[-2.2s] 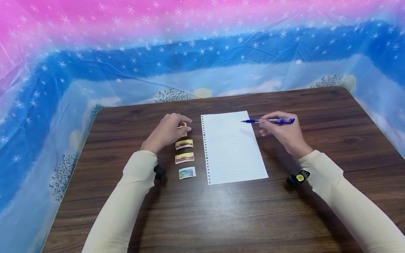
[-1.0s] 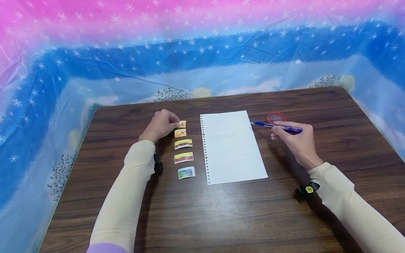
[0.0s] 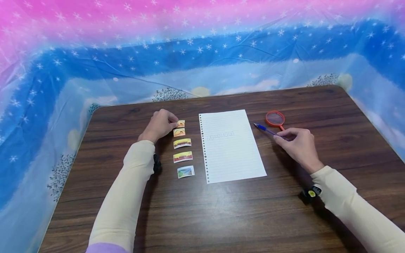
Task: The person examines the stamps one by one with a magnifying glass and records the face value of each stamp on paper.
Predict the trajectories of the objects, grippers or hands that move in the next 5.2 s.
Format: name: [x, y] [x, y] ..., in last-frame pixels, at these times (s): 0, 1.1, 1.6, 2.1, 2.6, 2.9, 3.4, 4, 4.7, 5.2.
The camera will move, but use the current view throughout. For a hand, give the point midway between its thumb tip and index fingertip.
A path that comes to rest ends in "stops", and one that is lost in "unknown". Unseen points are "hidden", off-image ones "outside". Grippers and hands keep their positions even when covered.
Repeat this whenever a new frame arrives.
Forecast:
blue ballpoint pen: [273, 136] [267, 143] stops
red magnifying glass: [275, 118] [275, 118] [275, 118] [275, 118] [275, 118] [273, 117] [261, 109] [225, 100] [193, 110] [185, 118]
right hand: [268, 136] [263, 146] [265, 141] [275, 131] [277, 135] [277, 134] [267, 124] [233, 115] [204, 121] [198, 126]

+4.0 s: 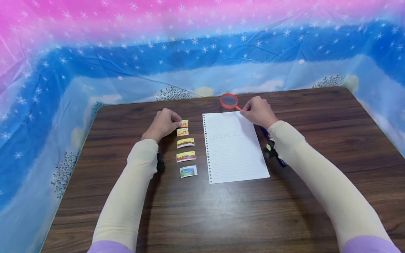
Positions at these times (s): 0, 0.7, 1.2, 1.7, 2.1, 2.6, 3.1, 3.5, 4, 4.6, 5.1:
red magnifying glass: [229, 100] [196, 110] [189, 118] [188, 120] [188, 119] [197, 114] [218, 106] [235, 104] [256, 103] [271, 113] [277, 120]
left hand: [178, 122] [178, 122] [179, 123] [178, 122] [178, 122] [179, 123] [178, 123] [179, 121] [188, 124] [213, 143] [225, 157]
right hand: [237, 115] [208, 121] [202, 126] [201, 127] [201, 126] [210, 123] [229, 118] [245, 116] [263, 119] [278, 128] [284, 134]

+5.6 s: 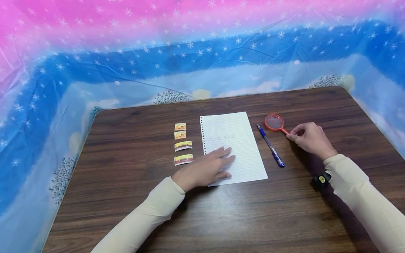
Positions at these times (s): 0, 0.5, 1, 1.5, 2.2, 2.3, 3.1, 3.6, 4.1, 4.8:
blue ballpoint pen: [270, 145] [270, 145] [270, 145] [270, 145] [271, 145] [272, 142] [273, 130] [272, 125] [276, 121] [270, 121]
right hand: [281, 136] [281, 136] [274, 137] [264, 144] [266, 145] [267, 142] [269, 131] [268, 124] [269, 120] [262, 120]

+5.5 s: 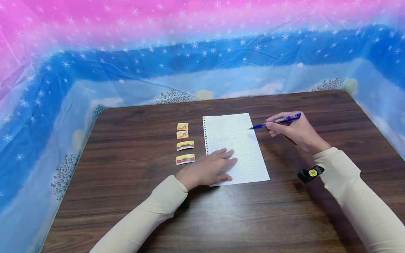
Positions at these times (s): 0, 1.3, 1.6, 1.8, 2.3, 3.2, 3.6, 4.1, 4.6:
blue ballpoint pen: [274, 122] [263, 125] stops
right hand: [260, 124] [245, 129] stops

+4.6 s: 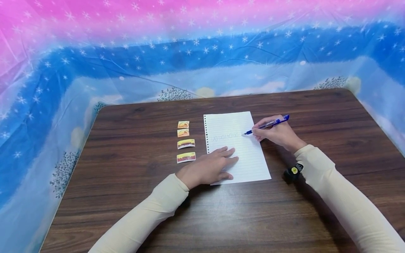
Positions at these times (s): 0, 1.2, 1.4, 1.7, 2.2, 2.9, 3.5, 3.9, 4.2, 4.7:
blue ballpoint pen: [266, 126] [268, 126] [269, 125] [270, 124] [268, 123] [278, 122] [281, 127] [281, 130] [281, 133] [276, 141]
right hand: [246, 130] [247, 130] [248, 130] [249, 127] [247, 127] [259, 123] [267, 126] [268, 129] [271, 133] [271, 144]

